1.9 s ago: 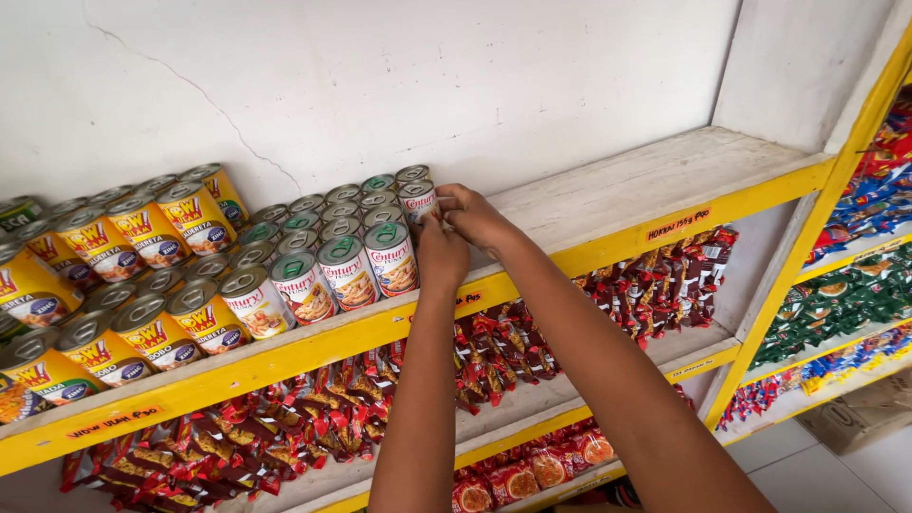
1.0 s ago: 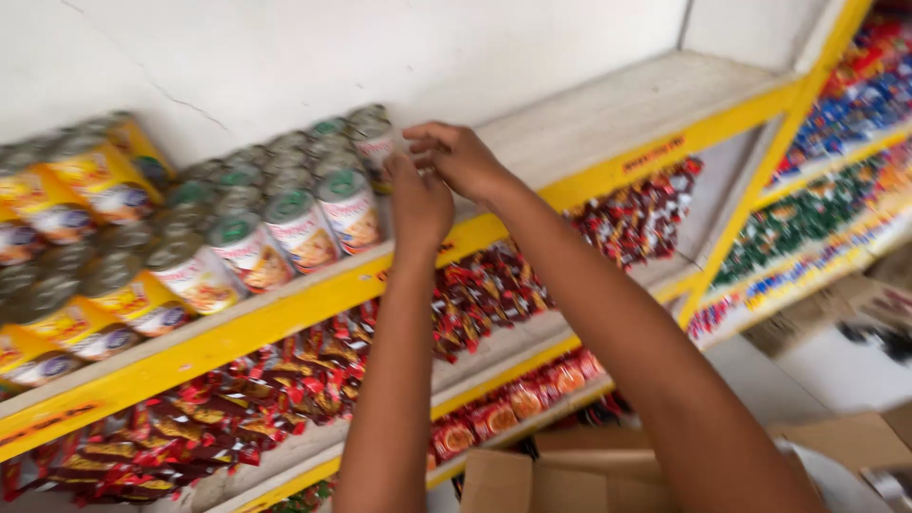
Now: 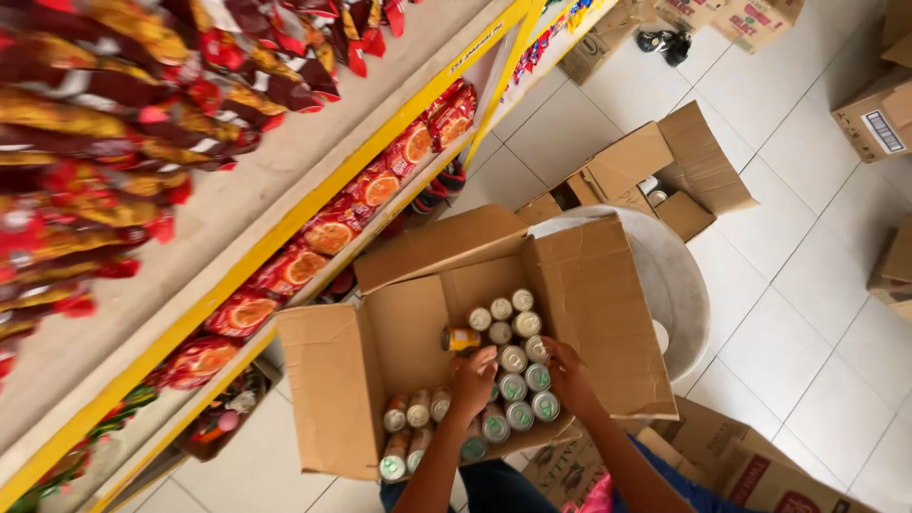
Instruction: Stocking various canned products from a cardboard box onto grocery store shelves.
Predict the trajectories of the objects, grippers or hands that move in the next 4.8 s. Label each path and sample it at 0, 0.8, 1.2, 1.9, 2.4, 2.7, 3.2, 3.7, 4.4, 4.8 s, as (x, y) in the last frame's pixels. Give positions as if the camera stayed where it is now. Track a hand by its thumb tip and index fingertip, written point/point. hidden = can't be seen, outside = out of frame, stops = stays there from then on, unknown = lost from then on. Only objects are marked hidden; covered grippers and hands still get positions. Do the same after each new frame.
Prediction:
white Century Tuna can: (527, 325) (521, 316) (504, 317) (454, 356) (391, 374) (319, 399) outside hidden hidden hidden
left hand: (496, 363)/(495, 349) (520, 334)/(513, 308) (501, 329)/(495, 311) (446, 365)/(441, 349) (380, 386)/(373, 365) (305, 416)/(294, 384) outside unknown
right hand: (551, 361)/(542, 336) (532, 330)/(536, 308) (518, 326)/(516, 307) (470, 357)/(467, 338) (416, 372)/(414, 346) (349, 398)/(344, 355) outside/(69, 441) unknown

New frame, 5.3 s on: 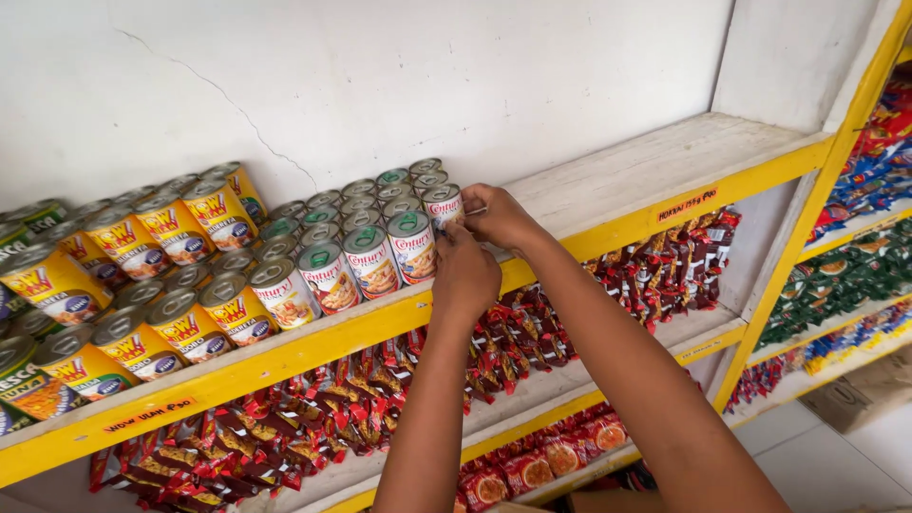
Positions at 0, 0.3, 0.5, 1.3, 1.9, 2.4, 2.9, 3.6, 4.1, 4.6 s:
white Century Tuna can: (445, 211) (444, 210) (442, 208) hidden hidden hidden hidden hidden (449, 185) (449, 185)
white Century Tuna can: outside outside outside outside outside outside outside outside outside (515, 349)
left hand: (483, 250)/(443, 224) (483, 250)/(446, 223) (479, 248)/(442, 221) (615, 485)/(611, 453) outside outside outside outside (560, 509)/(557, 489) (501, 372)/(485, 337)
right hand: (460, 222)/(455, 204) (450, 225)/(456, 201) (451, 223)/(455, 198) (666, 506)/(656, 473) outside outside outside outside outside/(596, 489) (526, 376)/(533, 310)

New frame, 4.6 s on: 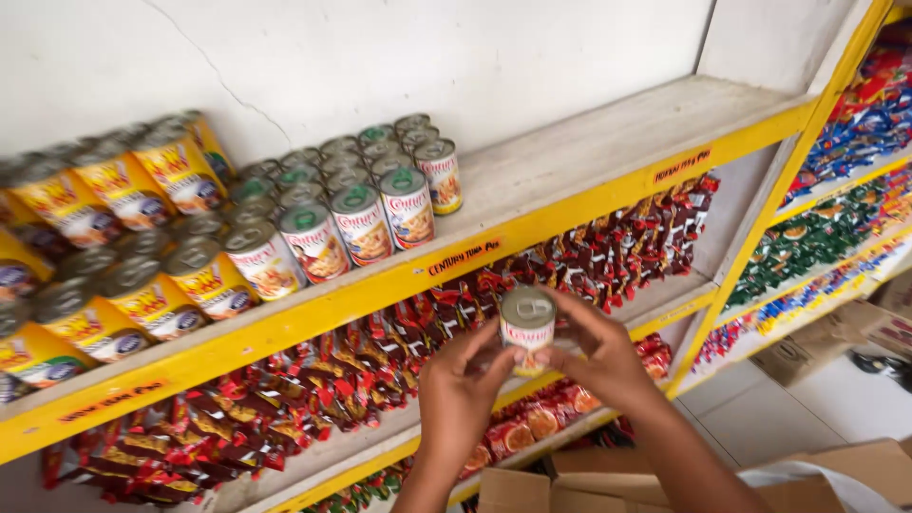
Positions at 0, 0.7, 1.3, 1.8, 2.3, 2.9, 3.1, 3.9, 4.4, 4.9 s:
white Century Tuna can: (527, 331) (491, 182) (480, 193) (476, 191) (474, 193) (468, 194) (466, 195) hidden hidden hidden
left hand: (516, 355)/(498, 319) (486, 216)/(472, 189) (489, 236)/(473, 210) (485, 237)/(472, 208) (480, 247)/(472, 214) (475, 244)/(469, 209) (471, 245)/(468, 210) (520, 343)/(509, 303) outside outside
right hand: (539, 357)/(542, 290) (496, 196)/(487, 139) (486, 206)/(477, 158) (479, 205)/(474, 159) (479, 208)/(477, 164) (468, 211)/(469, 174) (467, 210)/(465, 175) (544, 324)/(542, 286) outside outside

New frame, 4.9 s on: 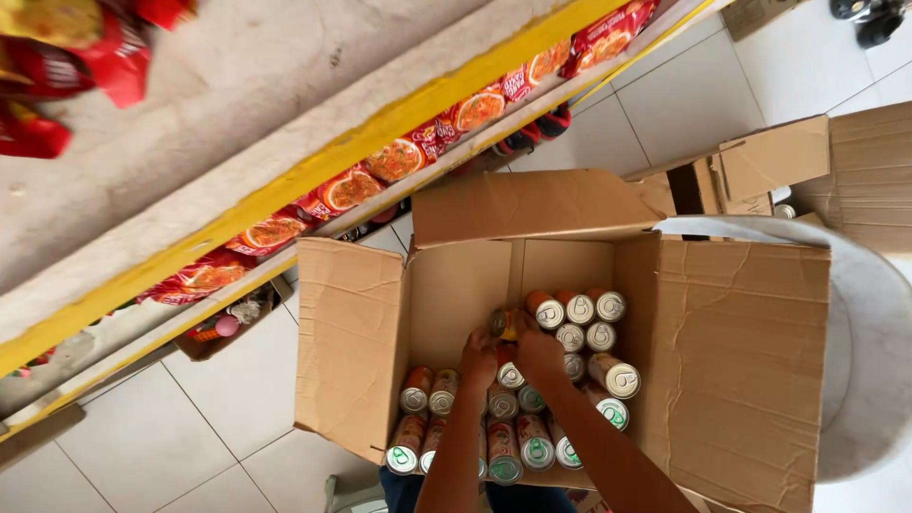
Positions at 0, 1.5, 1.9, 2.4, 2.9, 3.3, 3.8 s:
yellow Wow Ulam can: (506, 326) (395, 449) outside hidden hidden hidden hidden
left hand: (490, 345)/(487, 325) (364, 480)/(351, 429) outside unknown
right hand: (509, 347)/(517, 310) (410, 462)/(398, 410) outside unknown

